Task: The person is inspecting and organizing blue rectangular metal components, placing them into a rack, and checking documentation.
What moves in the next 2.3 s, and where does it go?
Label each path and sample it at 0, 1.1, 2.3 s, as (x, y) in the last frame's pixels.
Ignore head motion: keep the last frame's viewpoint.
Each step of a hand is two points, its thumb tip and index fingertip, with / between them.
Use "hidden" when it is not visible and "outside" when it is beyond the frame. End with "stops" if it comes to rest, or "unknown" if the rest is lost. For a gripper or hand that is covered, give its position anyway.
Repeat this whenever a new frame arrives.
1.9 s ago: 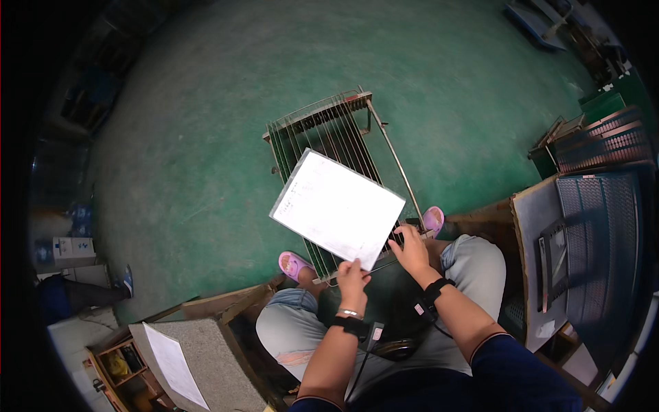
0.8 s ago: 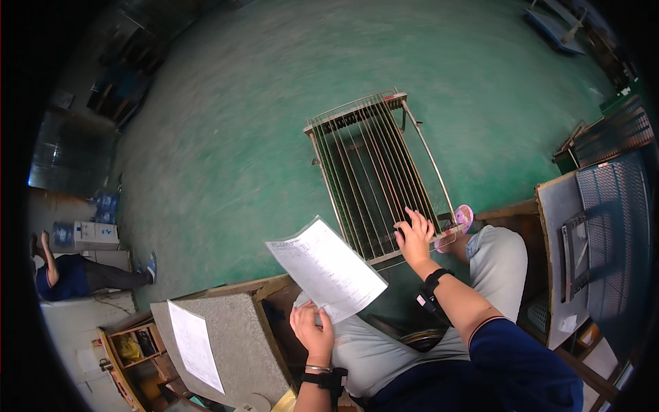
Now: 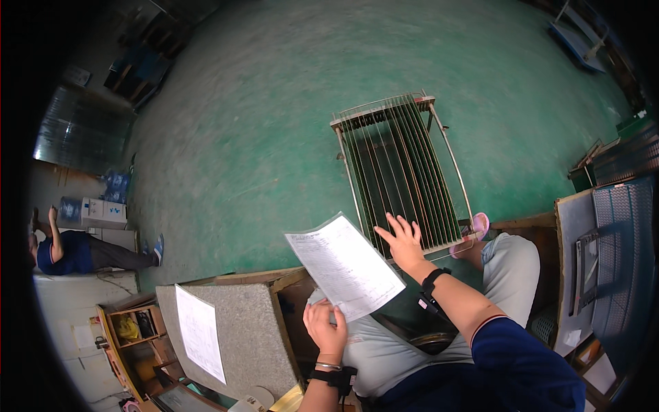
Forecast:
white document in plastic sleeve: (344, 267) (338, 279) (394, 191)
left hand: (337, 309)/(335, 312) (323, 305)/(318, 296) (328, 304)/(335, 303)
right hand: (395, 243)/(379, 229) (370, 289)/(372, 284) (456, 225)/(454, 209)

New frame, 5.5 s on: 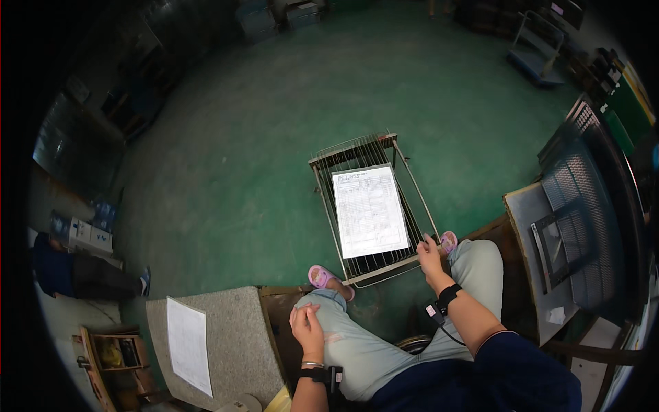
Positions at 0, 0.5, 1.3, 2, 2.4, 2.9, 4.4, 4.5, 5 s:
white document in plastic sleeve: (370, 211) (370, 211) (370, 211) (370, 211) (370, 211) (379, 224) (367, 174) (364, 155) (323, 85)
metal rack of green circuit boards: (371, 211) (371, 211) (371, 211) (371, 211) (371, 211) (370, 213) (352, 186) (348, 171) (332, 115)
left hand: (309, 309)/(315, 310) (308, 312)/(313, 313) (314, 309)/(316, 310) (294, 261)/(299, 267) (285, 244)/(288, 250) (195, 237)/(198, 242) (259, 185)/(261, 185) (254, 177)/(256, 178) (209, 148)/(214, 150)
right hand: (418, 244)/(424, 233) (391, 312)/(387, 310) (398, 305)/(393, 306) (406, 284)/(405, 286) (406, 285)/(401, 286) (436, 275)/(427, 275) (452, 208)/(442, 210) (456, 192)/(446, 193) (471, 120)/(464, 122)

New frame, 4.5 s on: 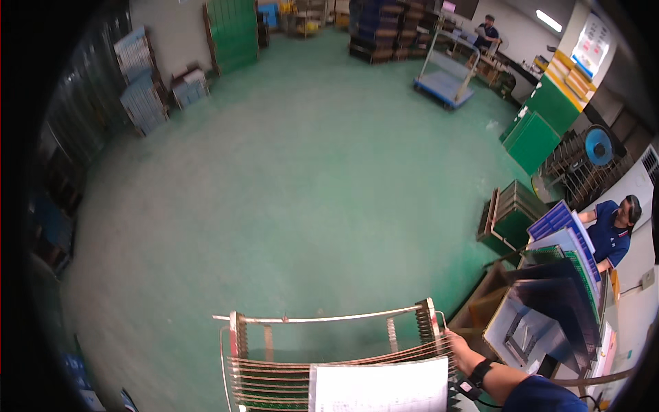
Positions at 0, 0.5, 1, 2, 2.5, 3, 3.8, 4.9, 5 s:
white document in plastic sleeve: (381, 391) outside (342, 313) (310, 79) (331, 53) (336, 39) (351, 27) (384, 25) (388, 25)
metal rack of green circuit boards: (338, 371) (331, 363) (304, 272) (302, 113) (315, 81) (325, 67) (342, 51) (376, 43) (381, 44)
left hand: outside outside (144, 340)/(146, 335) (195, 102)/(200, 102) (240, 68)/(245, 69) (270, 50)/(273, 50) (296, 37)/(299, 38) (340, 23)/(342, 25) (346, 23)/(347, 25)
right hand: (446, 329)/(438, 335) (491, 317)/(484, 320) (453, 255)/(447, 254) (400, 90)/(397, 93) (390, 57)/(388, 59) (387, 52)/(387, 56) (390, 38)/(390, 40) (415, 39)/(416, 41) (419, 39)/(419, 41)

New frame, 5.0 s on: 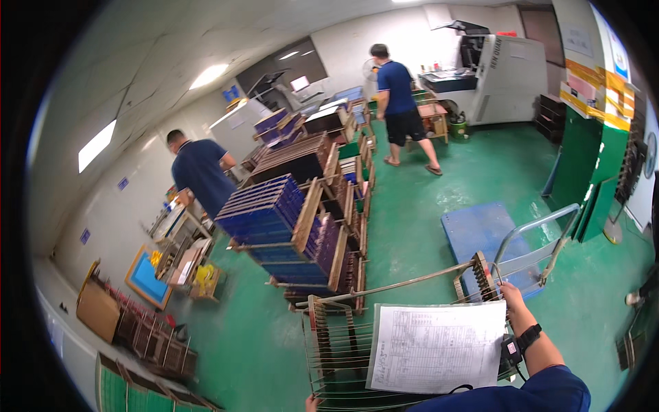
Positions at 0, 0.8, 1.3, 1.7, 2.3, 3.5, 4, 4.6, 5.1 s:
white document in plastic sleeve: (438, 347) (445, 258) (440, 200) (431, 172) (423, 153) (382, 138) (375, 142) (373, 144) (391, 164)
metal rack of green circuit boards: (407, 340) (424, 246) (422, 196) (416, 172) (408, 156) (367, 144) (361, 148) (359, 150) (373, 174)
left hand: (317, 398)/(323, 395) (346, 265)/(347, 265) (361, 215)/(361, 216) (364, 188)/(364, 190) (366, 162)/(366, 165) (323, 154)/(331, 156) (317, 164)/(326, 165) (312, 161)/(316, 166) (371, 154)/(375, 158)
right hand: (499, 288)/(495, 284) (514, 241)/(513, 237) (493, 182)/(491, 184) (478, 158)/(477, 159) (468, 144)/(467, 148) (415, 130)/(414, 133) (406, 131)/(406, 134) (409, 133)/(410, 138) (411, 134)/(412, 139)

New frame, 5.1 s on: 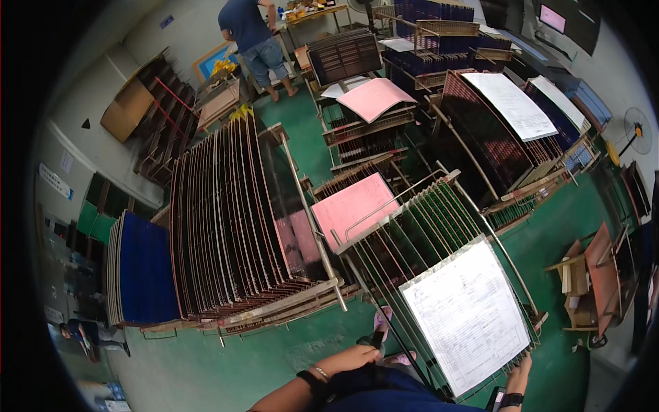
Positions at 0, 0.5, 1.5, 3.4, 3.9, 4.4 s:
white document in plastic sleeve: (465, 314) (472, 300) (425, 276) (397, 279) stops
metal rack of green circuit boards: (441, 283) (441, 282) (420, 257) (406, 264) (409, 263) (411, 261)
left hand: (383, 352)/(386, 356) (394, 324)/(399, 328) (365, 296)/(370, 296) (370, 338)/(375, 335) (409, 228)/(414, 231) (424, 225)/(429, 228)
right hand: (527, 350)/(520, 348) (530, 340)/(520, 336) (505, 331)/(496, 336) (540, 300)/(536, 300) outside (577, 269)/(567, 278)

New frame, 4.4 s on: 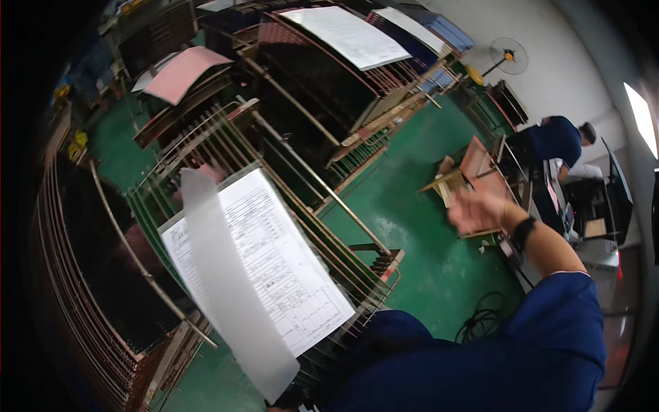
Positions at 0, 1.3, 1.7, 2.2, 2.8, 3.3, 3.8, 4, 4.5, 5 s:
white document in plastic sleeve: (255, 273) (240, 250) (208, 227) (190, 204) (179, 201) (159, 196) (171, 204) (166, 196) stops
metal rack of green circuit boards: (263, 247) (243, 224) (222, 205) (207, 191) (204, 187) (194, 185) (203, 201) stops
left hand: (260, 201)/(268, 202) (242, 320)/(254, 316) (240, 301)/(240, 296) (218, 288)/(226, 280) (209, 281)/(216, 270) (203, 284)/(209, 275) (266, 318)/(264, 312) (261, 296)/(263, 285) (265, 287)/(261, 278) (274, 338)/(272, 332)
right hand: (462, 197)/(452, 209) (323, 156)/(329, 171) (298, 139)/(302, 153) (277, 133)/(281, 144) (273, 133)/(277, 143) (271, 122)/(272, 132) (273, 122)/(275, 125) (290, 115)/(289, 104) (196, 166)/(181, 153) (185, 143)/(174, 134)

